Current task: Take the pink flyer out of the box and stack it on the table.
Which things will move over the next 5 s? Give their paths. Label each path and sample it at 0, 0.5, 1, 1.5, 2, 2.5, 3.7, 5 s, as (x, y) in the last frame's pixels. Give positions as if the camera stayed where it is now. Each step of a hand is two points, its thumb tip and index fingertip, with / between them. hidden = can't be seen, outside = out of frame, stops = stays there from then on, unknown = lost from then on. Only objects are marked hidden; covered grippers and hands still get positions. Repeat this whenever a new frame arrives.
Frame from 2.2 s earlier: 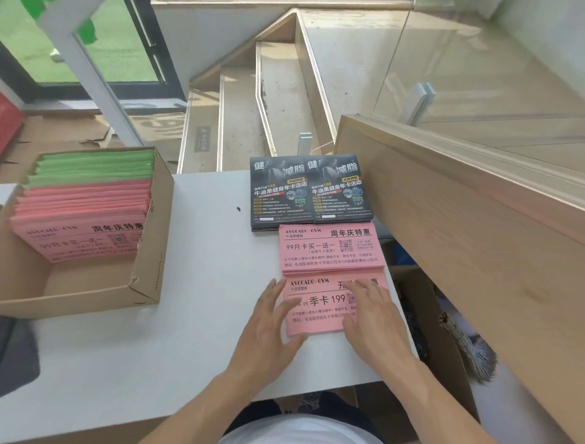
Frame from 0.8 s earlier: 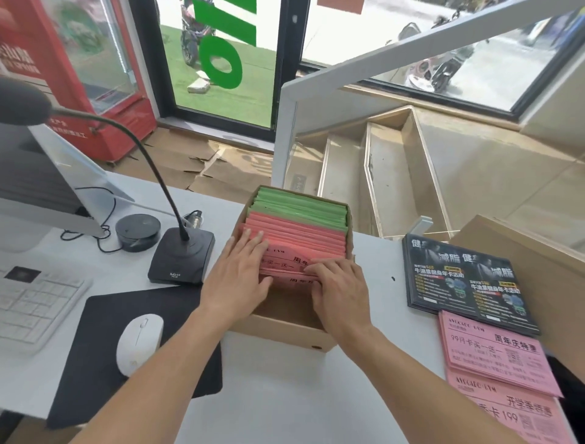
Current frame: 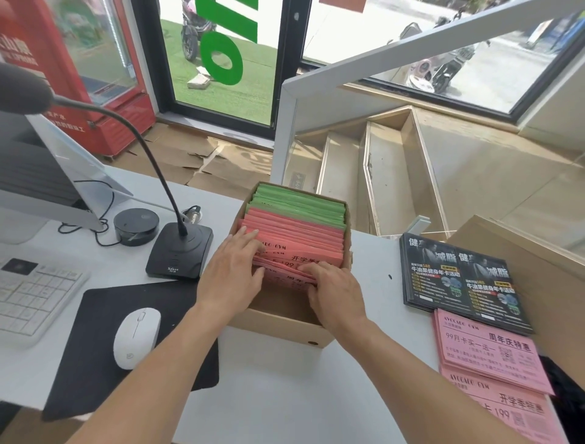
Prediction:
pink anniversary flyer bundle: (283, 272) (284, 272) (406, 328) outside outside (510, 425) (514, 419) (509, 409)
left hand: (263, 266)/(264, 248) (265, 266)/(265, 258) (365, 328)/(371, 318) outside (471, 433)/(470, 409) outside/(461, 369) outside/(473, 361) (264, 264)/(271, 223)
right hand: (313, 285)/(299, 267) (313, 279)/(302, 268) (452, 343)/(442, 318) outside outside (551, 435)/(562, 408) outside/(551, 409) (313, 269)/(316, 235)

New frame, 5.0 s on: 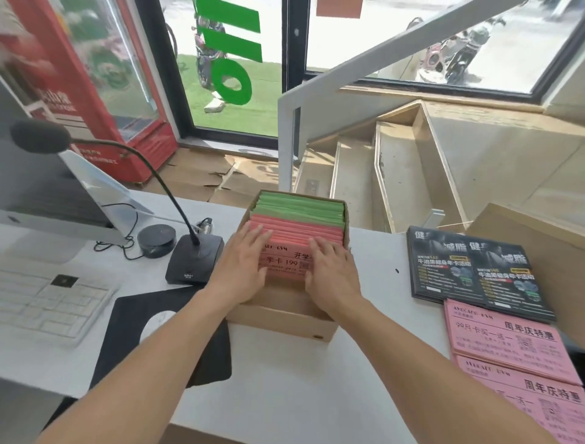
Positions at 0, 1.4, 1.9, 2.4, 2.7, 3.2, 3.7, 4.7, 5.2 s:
pink 199 season-card flyer bundle: (288, 258) (295, 256) (467, 410) outside (527, 405) (523, 410) (520, 401) (526, 398) (526, 398)
left hand: (266, 264)/(269, 226) (275, 262)/(276, 250) (429, 396)/(431, 398) (453, 425)/(462, 413) (486, 386)/(463, 352) outside/(469, 369) (491, 413)/(493, 378) (446, 386)/(439, 341) (287, 275)/(285, 248)
right hand: (311, 266)/(312, 234) (344, 257)/(333, 248) (518, 427)/(509, 412) outside outside outside/(564, 407) (557, 442)/(571, 404) (475, 393)/(473, 363) (330, 283)/(326, 259)

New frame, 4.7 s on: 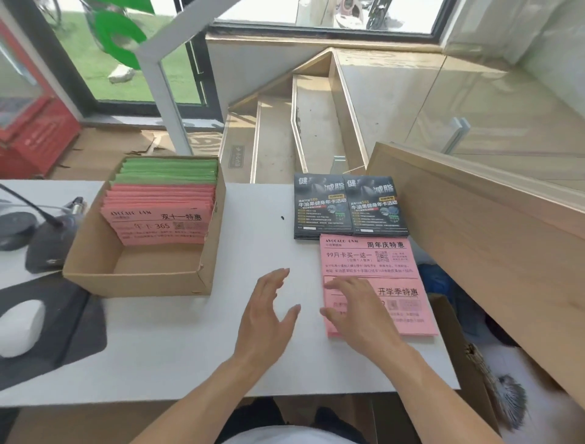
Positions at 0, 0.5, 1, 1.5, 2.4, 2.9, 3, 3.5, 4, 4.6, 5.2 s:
pink 365 annual-card flyer bundle: (157, 225) (157, 225) (157, 225) (143, 233) (116, 212) (280, 313) (311, 338) (362, 374) (391, 377) (384, 371) (379, 371)
left hand: (297, 307)/(288, 270) (140, 239)/(132, 212) (127, 231)/(114, 203) (118, 225)/(117, 203) (89, 206)/(75, 209) (239, 307)/(239, 306) (265, 336)/(269, 331) (313, 361)/(317, 352) (365, 413)/(334, 332) (345, 394)/(336, 338) (348, 389)/(352, 348)
right hand: (323, 307)/(324, 282) (186, 238)/(182, 215) (188, 231)/(177, 211) (187, 229)/(172, 226) (173, 206)/(172, 193) (320, 316)/(326, 306) (351, 342)/(355, 334) (396, 371)/(401, 356) (411, 381)/(431, 346) (414, 394)/(418, 352) (397, 389)/(399, 350)

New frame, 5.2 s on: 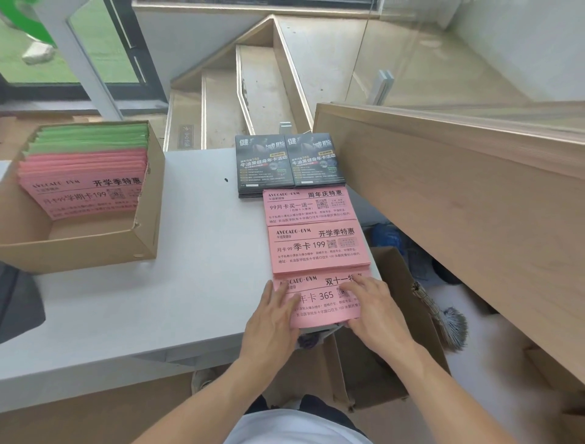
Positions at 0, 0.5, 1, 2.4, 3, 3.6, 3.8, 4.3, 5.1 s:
pink 365 annual-card flyer bundle: (322, 298) (323, 298) (322, 298) (341, 294) stops
pink 199 semester-card flyer bundle: (84, 195) (84, 195) (84, 195) (84, 195) (84, 195) (90, 198) (89, 199) (86, 195) (182, 273)
left hand: (297, 320)/(299, 285) (307, 326)/(298, 281) (303, 324)/(300, 290) (212, 273)/(204, 253) (61, 202)/(34, 156) (48, 201)/(48, 178) (49, 201)/(49, 182) (50, 198)/(49, 192) (150, 281)/(138, 275)
right hand: (341, 314)/(340, 281) (331, 322)/(339, 277) (329, 318)/(335, 282) (238, 269)/(236, 251) (108, 191)/(104, 154) (133, 200)/(114, 179) (131, 200)/(113, 177) (119, 188)/(105, 184) (216, 269)/(211, 255)

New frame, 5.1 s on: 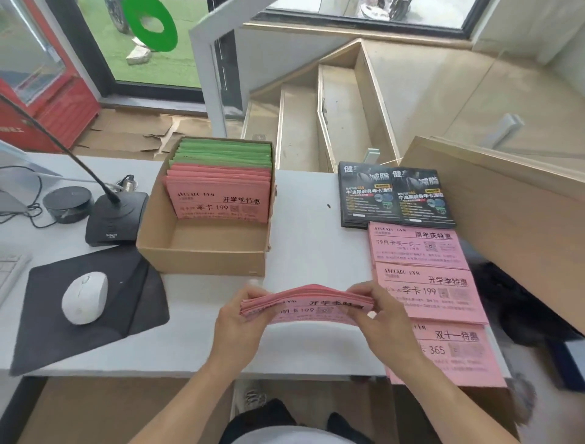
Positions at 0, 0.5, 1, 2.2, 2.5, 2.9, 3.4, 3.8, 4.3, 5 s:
pink 199 semester-card flyer bundle: (308, 305) (308, 320) (437, 364) (441, 352) (441, 355) (459, 343) stops
left hand: (281, 309)/(274, 303) (274, 319)/(257, 288) (399, 349)/(373, 302) (416, 377)/(411, 316) (424, 380)/(394, 316) (367, 339)/(358, 313) (216, 240)/(211, 225) (196, 207)/(186, 168) (183, 213)/(187, 181) (185, 210)/(191, 197)
right hand: (342, 308)/(345, 295) (356, 316)/(362, 281) (490, 358)/(519, 334) (472, 381)/(478, 342) (441, 380)/(450, 343) (397, 340)/(395, 317) (251, 240)/(250, 214) (240, 210)/(245, 170) (255, 212)/(241, 199) (253, 211)/(238, 197)

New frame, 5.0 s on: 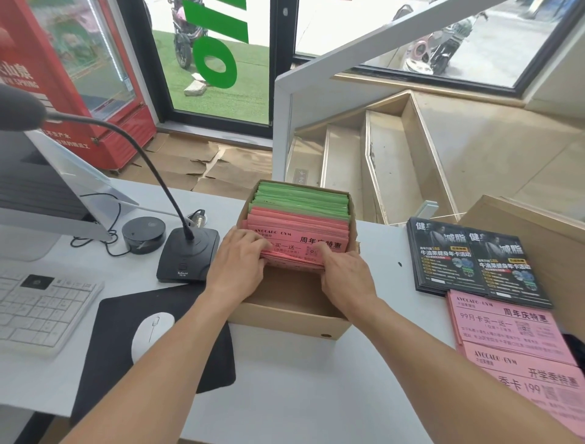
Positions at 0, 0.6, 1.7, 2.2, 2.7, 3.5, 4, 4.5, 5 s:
pink 199 season-card flyer bundle: (292, 260) (324, 248) (405, 405) outside outside outside outside outside outside
left hand: (262, 256)/(269, 243) (292, 242)/(283, 236) (360, 406)/(363, 367) (466, 435)/(432, 369) outside/(476, 383) outside/(529, 421) outside/(524, 435) (473, 441)/(471, 407) (293, 289)/(290, 268)
right hand: (333, 266)/(318, 249) (363, 238)/(379, 219) (463, 413)/(454, 379) outside outside outside outside (510, 435)/(499, 412) (335, 290)/(332, 260)

